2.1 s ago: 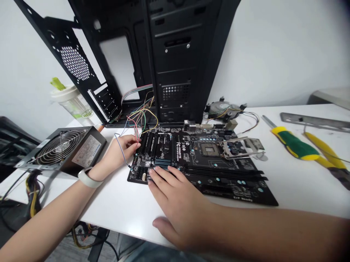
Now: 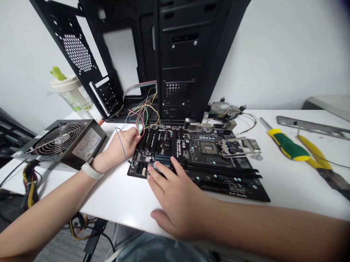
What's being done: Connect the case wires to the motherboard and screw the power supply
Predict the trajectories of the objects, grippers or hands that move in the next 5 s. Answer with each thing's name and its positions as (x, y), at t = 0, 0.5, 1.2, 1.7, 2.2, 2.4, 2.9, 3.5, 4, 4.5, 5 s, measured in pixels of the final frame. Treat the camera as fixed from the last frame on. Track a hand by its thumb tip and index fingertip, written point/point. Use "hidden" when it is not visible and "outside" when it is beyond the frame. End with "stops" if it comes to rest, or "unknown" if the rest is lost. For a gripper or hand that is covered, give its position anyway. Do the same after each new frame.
left hand: (139, 136)/(135, 141) (138, 136)/(135, 141) (138, 137)/(135, 141) (137, 137)/(136, 140) (137, 137)/(135, 140) (138, 135)/(136, 139) (138, 135)/(136, 138) (137, 133)/(135, 140) (129, 135)/(131, 137) (140, 135)/(137, 136) (140, 132)/(136, 138)

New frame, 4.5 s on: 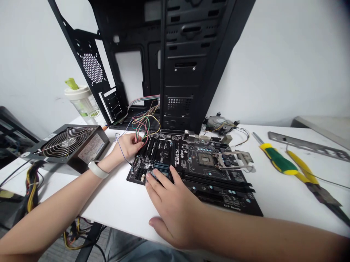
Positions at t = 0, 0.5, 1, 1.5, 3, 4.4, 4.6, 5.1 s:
left hand: (143, 142)/(139, 143) (143, 140)/(139, 145) (142, 138)/(138, 144) (141, 139)/(139, 143) (140, 137)/(139, 139) (141, 139)/(138, 144) (138, 136)/(135, 141) (139, 142)/(140, 144)

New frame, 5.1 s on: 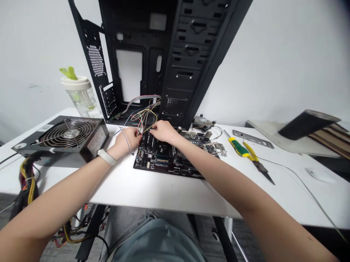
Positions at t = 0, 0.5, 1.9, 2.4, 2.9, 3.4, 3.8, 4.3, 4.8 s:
right hand: (151, 130)/(151, 132) (144, 132)/(142, 134) (147, 131)/(142, 127) (139, 123)/(141, 124) (143, 126)/(143, 129) (143, 123)/(144, 126) (142, 128)/(137, 125) (138, 126)/(142, 129) (138, 127)/(141, 127)

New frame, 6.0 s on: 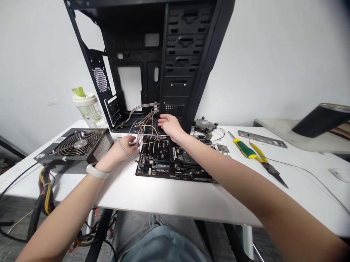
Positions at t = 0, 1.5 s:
left hand: (136, 146)/(138, 141) (126, 185)/(133, 179)
right hand: (159, 123)/(156, 117) (173, 139)/(168, 136)

